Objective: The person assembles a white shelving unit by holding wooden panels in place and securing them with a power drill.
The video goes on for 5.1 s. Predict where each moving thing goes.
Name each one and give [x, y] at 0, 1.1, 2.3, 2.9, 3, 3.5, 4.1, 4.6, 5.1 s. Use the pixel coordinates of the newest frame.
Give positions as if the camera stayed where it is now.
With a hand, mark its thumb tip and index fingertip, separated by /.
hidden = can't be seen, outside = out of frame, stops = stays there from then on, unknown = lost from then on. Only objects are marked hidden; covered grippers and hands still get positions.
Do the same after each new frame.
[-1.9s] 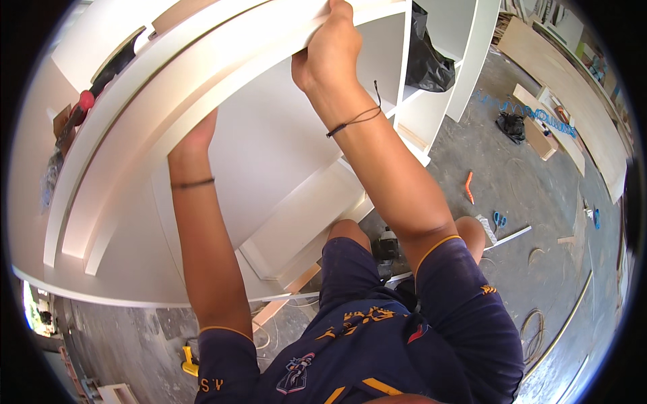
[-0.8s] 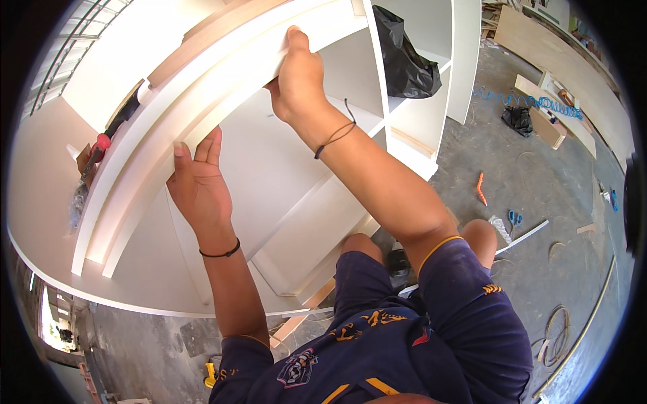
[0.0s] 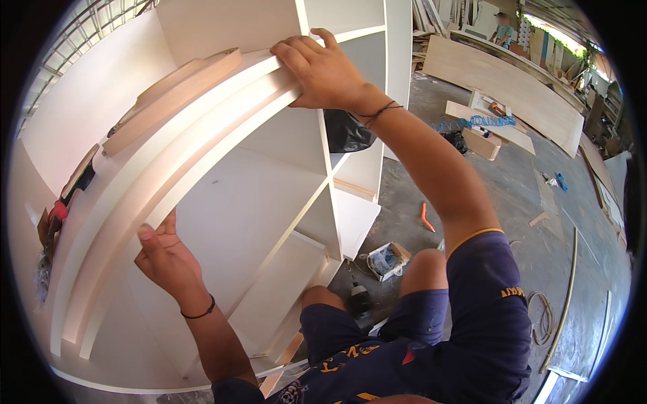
white wooden panel assembly: [182, 162] [184, 152] [185, 143] [186, 141] [187, 144] [169, 157] [137, 181] [129, 183] [136, 182]
left hand: [135, 230]/[143, 199] [178, 167]/[169, 109] [161, 181]/[141, 116] [162, 178]/[145, 115] [164, 178]/[146, 112] [168, 179]/[147, 116] [180, 171]/[160, 122] [110, 263]/[66, 261] unknown
right hand: [290, 93]/[273, 53] [282, 94]/[273, 44] [292, 84]/[286, 75] [297, 83]/[291, 78] [294, 86]/[292, 78] [268, 96]/[275, 81] [259, 90]/[238, 50] [254, 85]/[238, 49] [252, 86]/[235, 51]

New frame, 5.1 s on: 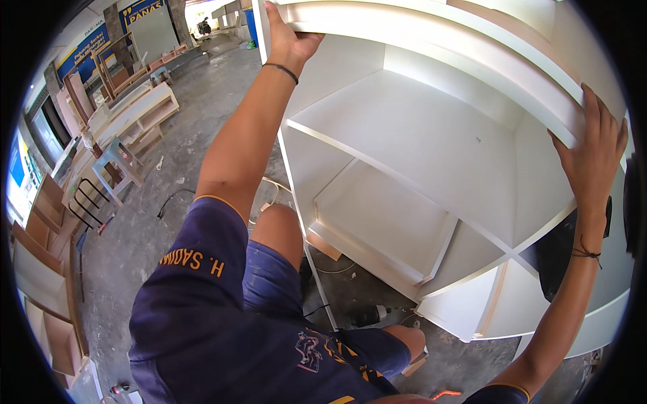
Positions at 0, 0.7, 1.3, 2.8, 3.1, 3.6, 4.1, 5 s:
white wooden panel assembly: [445, 42] [446, 45] [466, 51] [457, 51] [443, 46] stops
left hand: [265, 5]/outside [263, 3]/outside [444, 64]/[463, 5] [458, 71]/[475, 16] [440, 55]/[449, 9] [374, 19]/outside [375, 22]/outside [379, 25]/outside
right hand: [570, 133]/[581, 86] [562, 124]/[577, 83] [560, 130]/[584, 88] [574, 141]/[584, 84] [578, 145]/[586, 89] unknown

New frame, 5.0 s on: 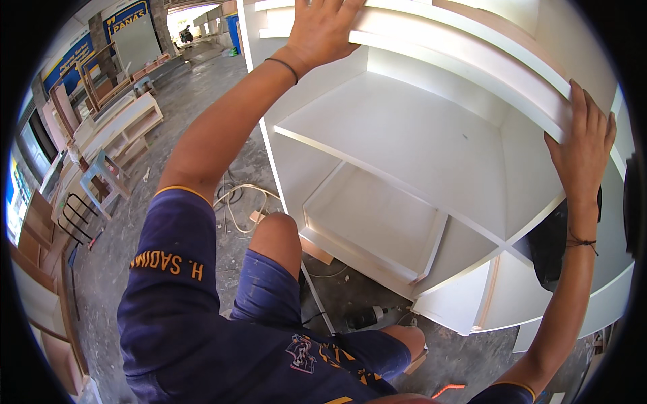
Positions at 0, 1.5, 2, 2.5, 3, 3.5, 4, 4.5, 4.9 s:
white wooden panel assembly: [430, 42] [465, 62] [469, 59] [466, 61] [466, 61] [460, 55] [437, 44] [444, 45] [439, 48]
left hand: [366, 28]/outside [456, 67]/[470, 19] [456, 67]/[471, 20] [457, 68]/[471, 20] [458, 68]/[471, 20] [468, 79]/[482, 24] [275, 31]/[300, 37] [285, 4]/[300, 15] [377, 45]/outside
right hand: [565, 136]/[572, 82] [563, 161]/[549, 137] [583, 159]/[568, 124] [586, 161]/[569, 122] [586, 176]/[564, 125] [587, 165]/[570, 126] [592, 164]/[579, 131] stops

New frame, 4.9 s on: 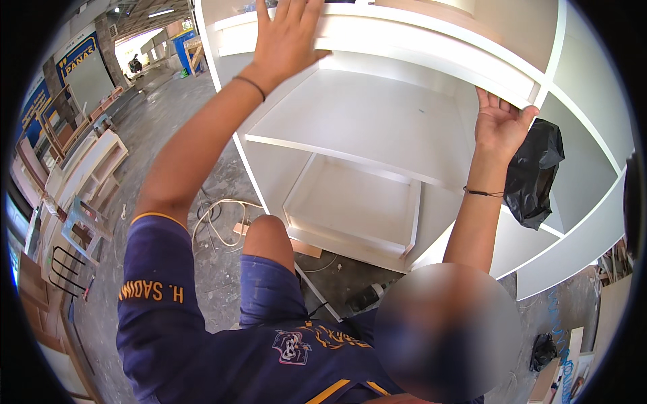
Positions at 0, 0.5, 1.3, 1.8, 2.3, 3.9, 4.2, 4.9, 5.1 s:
white wooden panel assembly: [384, 38] [384, 39] [402, 40] [380, 38] [380, 39] hidden [360, 32] [389, 41] [387, 39]
left hand: [328, 45]/outside [312, 40]/outside [308, 38]/outside [312, 36]/outside [325, 40]/outside unknown
right hand: [541, 111]/[524, 83] [527, 113]/[503, 88] [534, 105]/[540, 103] [497, 94]/[526, 75] [430, 62]/[433, 14] [394, 273]/[394, 271] [402, 276]/[403, 275] [420, 115]/[419, 118] [424, 124]/[422, 125]

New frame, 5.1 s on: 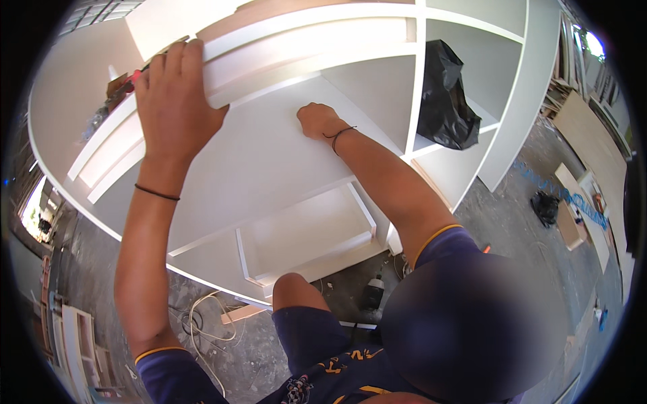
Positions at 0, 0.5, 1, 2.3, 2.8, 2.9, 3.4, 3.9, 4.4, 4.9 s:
right hand: [310, 122]/[309, 124] [416, 221]/[412, 221] [384, 261]/[383, 260] [386, 262]/[386, 256] [385, 260]/[384, 258] [385, 261]/[384, 259] [386, 260]/[382, 260] [383, 261]/[381, 262] [382, 264]/[379, 267] [393, 240]/[394, 237]

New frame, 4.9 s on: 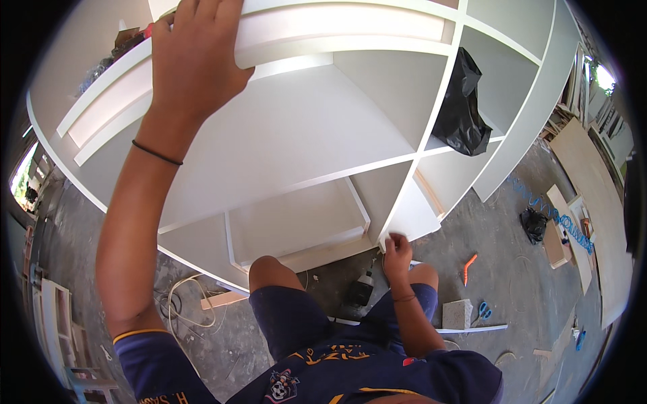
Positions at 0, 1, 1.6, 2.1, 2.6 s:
white wooden panel assembly: [258, 40] [251, 46] [250, 45] [239, 39] [240, 43]
right hand: [387, 237]/[389, 234] [437, 43]/[387, 5] [428, 38]/[389, 4] [428, 125]/[416, 105] [369, 307]/[371, 294]

